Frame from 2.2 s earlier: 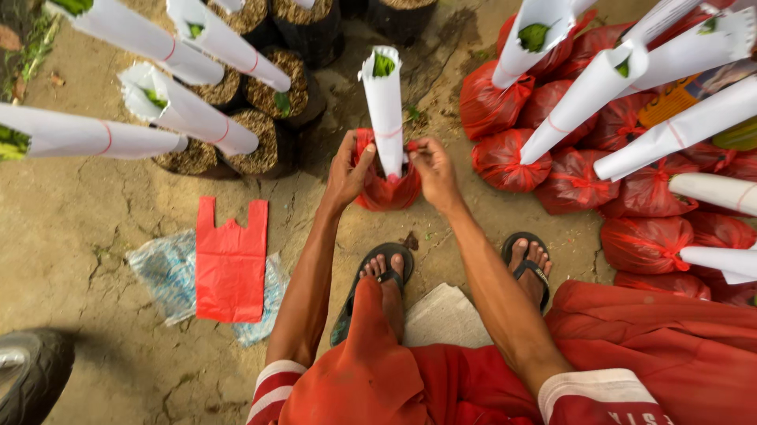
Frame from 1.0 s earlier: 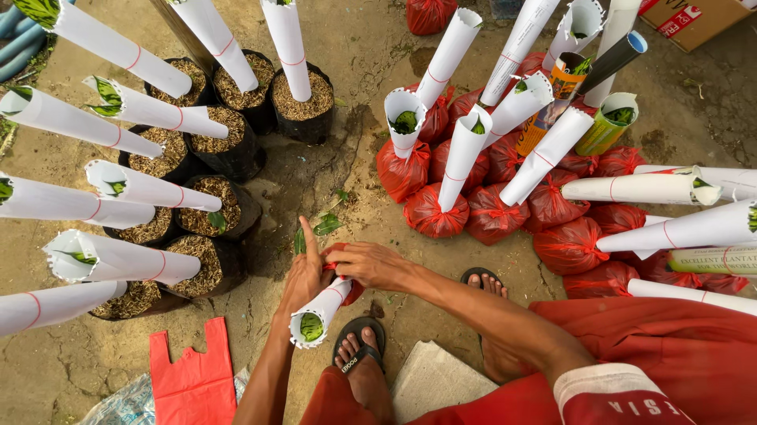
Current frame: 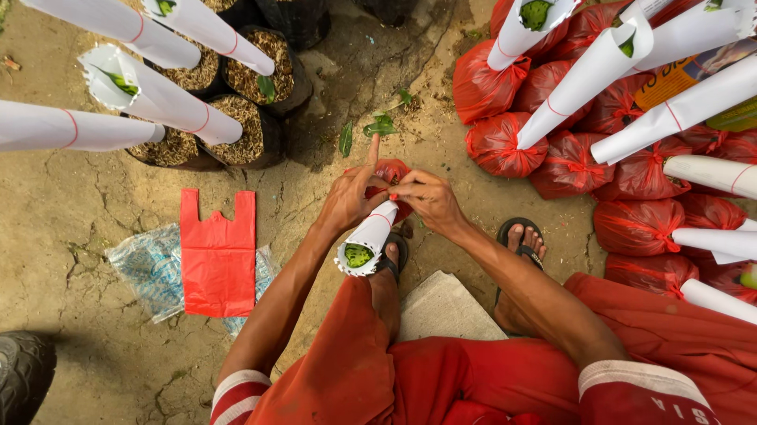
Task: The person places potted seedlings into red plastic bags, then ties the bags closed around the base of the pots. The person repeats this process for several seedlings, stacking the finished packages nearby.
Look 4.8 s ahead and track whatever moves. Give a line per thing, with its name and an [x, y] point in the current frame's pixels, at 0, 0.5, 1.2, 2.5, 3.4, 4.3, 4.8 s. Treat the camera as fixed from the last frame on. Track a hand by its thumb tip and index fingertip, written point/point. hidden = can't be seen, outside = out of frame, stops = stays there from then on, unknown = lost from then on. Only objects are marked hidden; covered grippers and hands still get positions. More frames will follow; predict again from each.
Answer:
paper-wrapped seedling in a red bag: [381, 216] [390, 219] [399, 214] [399, 184] [391, 179] [397, 183] [396, 190]
left hand: [390, 198]/[387, 143] [390, 202]/[379, 138] [394, 200]/[399, 189] [385, 183]/[380, 182] [386, 172]/[384, 152] [396, 178]/[394, 170] [396, 186]/[391, 182]
right hand: [397, 196]/[391, 193] [399, 189]/[403, 188] [405, 183]/[401, 196] [411, 152]/[415, 156] [401, 154]/[397, 145] [410, 156]/[408, 157] [409, 153]/[411, 158]

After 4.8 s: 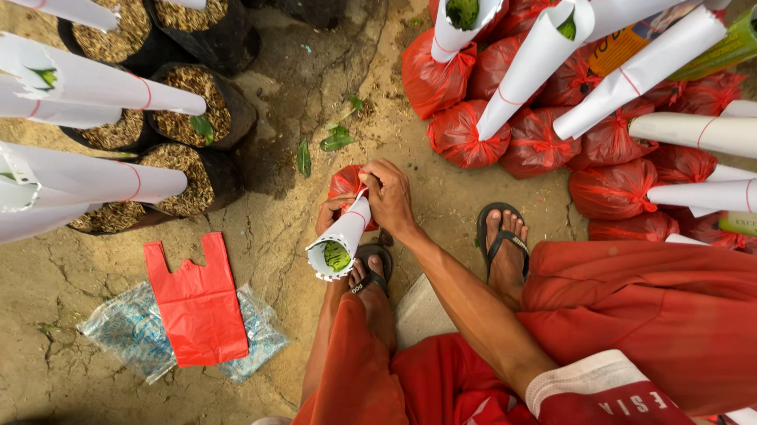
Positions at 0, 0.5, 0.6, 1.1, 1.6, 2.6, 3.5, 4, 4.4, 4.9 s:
paper-wrapped seedling in a red bag: [357, 209] [346, 204] [346, 205] [345, 218] [342, 218] [346, 231] [343, 224] [348, 227] stops
left hand: [357, 203]/[351, 200] [347, 197]/[346, 195] [345, 191]/[345, 190] [326, 175]/[321, 176] [340, 202]/[322, 179] [342, 216]/[321, 201] [334, 222]/[344, 208] [339, 215]/[344, 203] [342, 222]/[344, 209] [342, 219]/[339, 212]
right hand: [362, 171]/[365, 175] [358, 178]/[356, 178] [359, 186]/[353, 186] [363, 206]/[351, 202] [353, 196]/[351, 196] [355, 215]/[350, 211] [352, 199]/[349, 204] [355, 206]/[351, 205] [357, 212]/[354, 214] [356, 207]/[351, 215]

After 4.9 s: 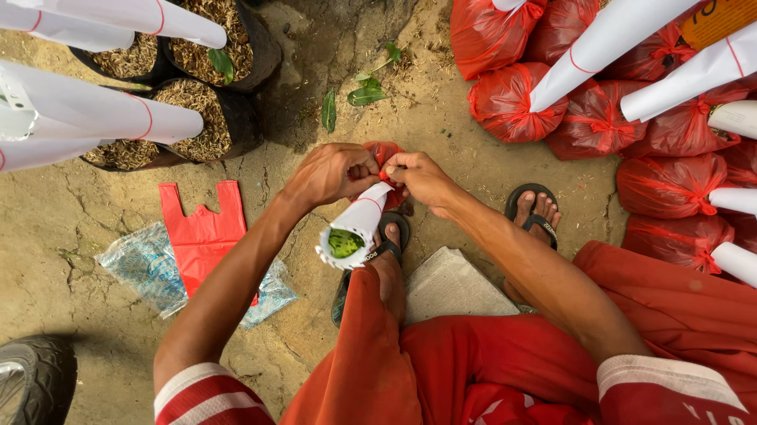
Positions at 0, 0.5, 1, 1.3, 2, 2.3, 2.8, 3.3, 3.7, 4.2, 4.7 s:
paper-wrapped seedling in a red bag: [374, 196] [373, 190] [376, 182] [370, 182] [373, 180] [389, 138] [435, 86] stops
red plastic bag: [203, 240] [203, 240] [203, 240] [203, 240] [203, 240] [203, 240] [195, 280] [275, 232] [302, 206] [352, 169] [332, 194]
red plastic bag: hidden hidden hidden hidden hidden hidden hidden [300, 229] [319, 208] [219, 229] [230, 244]
left hand: [371, 181]/[368, 174] [378, 174]/[370, 168] [364, 184]/[381, 172] [379, 175]/[383, 162] [342, 169]/[334, 153] [329, 165]/[328, 156] [223, 245]/[217, 245] [271, 224]/[276, 220] [287, 206]/[299, 210] [156, 247]/[163, 252] [331, 195]/[322, 164]
right hand: [387, 169]/[381, 178] [386, 170]/[384, 173] [387, 164]/[385, 170] [387, 166]/[384, 168] [393, 212]/[395, 129] [374, 183]/[408, 119] [392, 180]/[434, 161] [301, 237]/[301, 235] [300, 217]/[311, 217] [379, 141]/[386, 139] [335, 173]/[339, 171]

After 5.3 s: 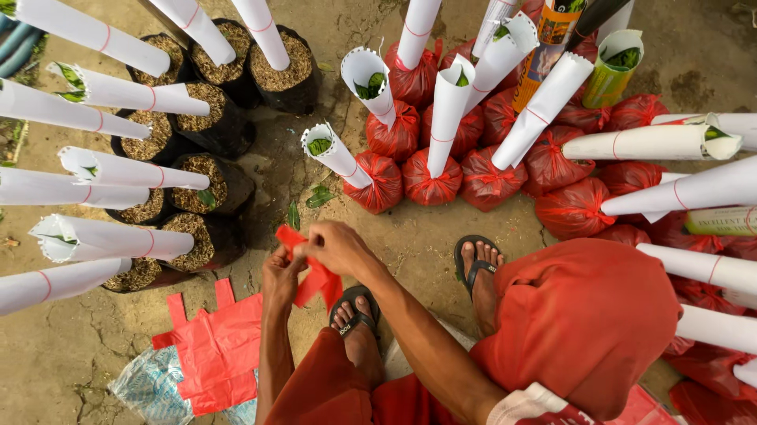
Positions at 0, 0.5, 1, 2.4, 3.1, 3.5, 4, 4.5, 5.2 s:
paper-wrapped seedling in a black pot: [175, 243] [175, 243] [175, 243] [175, 243] [175, 243] [175, 243] [229, 241] [287, 236] [266, 243]
red plastic bag: [310, 269] [324, 250] [335, 251] [288, 266] [271, 282] [260, 287] [277, 283] [254, 292] [246, 299]
left hand: [304, 252]/[308, 252] [305, 243]/[314, 256] [316, 273]/[301, 280] [255, 276]/[245, 271] [254, 289]/[242, 288] [275, 296]/[255, 291] [277, 296]/[260, 286] [273, 297]/[253, 277] [276, 296]/[232, 281]
right hand: [298, 250]/[319, 248] [323, 243]/[323, 250] [337, 246]/[341, 240] [337, 260]/[338, 255] [313, 263]/[313, 243] [246, 244]/[258, 239] [263, 237]/[258, 245] [316, 233]/[319, 239] [297, 247]/[298, 256]

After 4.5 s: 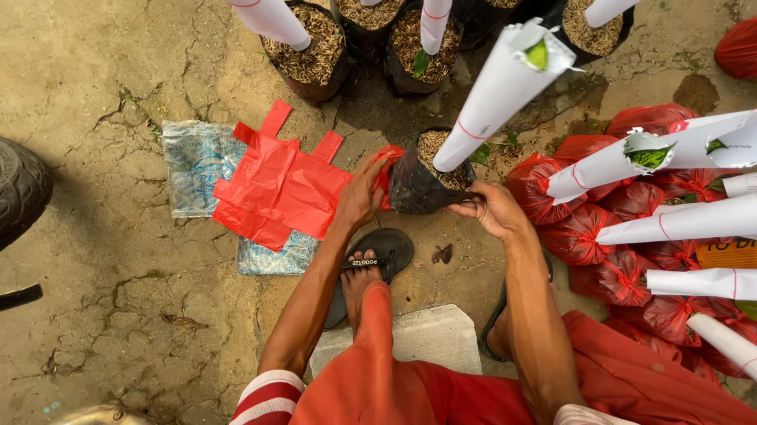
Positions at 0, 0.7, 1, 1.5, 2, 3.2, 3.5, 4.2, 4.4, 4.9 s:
paper-wrapped seedling in a black pot: [446, 158] [431, 146] [443, 141] [438, 143] [423, 167] [411, 169] [442, 185] [430, 189] [444, 152] [431, 167]
red plastic bag: [386, 175] [388, 178] [377, 163] [389, 156] [413, 199] [460, 175] [442, 149] [448, 165] [453, 175] [405, 180]
left hand: [379, 188]/[381, 157] [393, 195]/[382, 148] [385, 187]/[372, 177] [392, 171]/[395, 176] [390, 186]/[394, 189] [398, 172]/[392, 160] [418, 160]/[414, 154] [412, 147]/[405, 129] [391, 135]/[388, 134] [406, 142]/[415, 144]
right hand: [470, 181]/[460, 186] [447, 176]/[440, 183] [445, 176]/[431, 172] [441, 180]/[438, 187] [460, 180]/[448, 211] [477, 164]/[473, 155] [479, 165]/[483, 153] [482, 171]/[493, 153] [490, 164]/[497, 160] [455, 175]/[450, 170]

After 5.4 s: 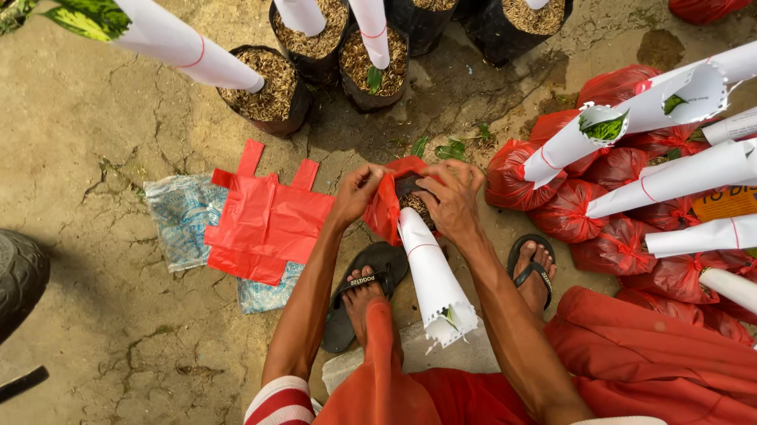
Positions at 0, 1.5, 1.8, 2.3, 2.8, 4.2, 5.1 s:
paper-wrapped seedling in a black pot: [412, 221] [410, 217] [409, 211] [416, 197] [415, 204] [441, 172] [435, 164]
red plastic bag: [387, 207] [397, 178] [382, 203] [429, 226] [389, 199] [417, 175] [411, 171]
left hand: [382, 172]/[390, 171] [389, 202]/[370, 201] [385, 219]/[376, 211] [384, 200]/[377, 207] [389, 212]/[378, 212] [432, 205]/[439, 185] [429, 178]/[428, 174]
right hand: [417, 195]/[420, 186] [432, 214]/[438, 210] [437, 213]/[443, 217] [455, 199]/[464, 182] [459, 205]/[468, 202] [440, 194]/[455, 206] [444, 224]/[448, 231]

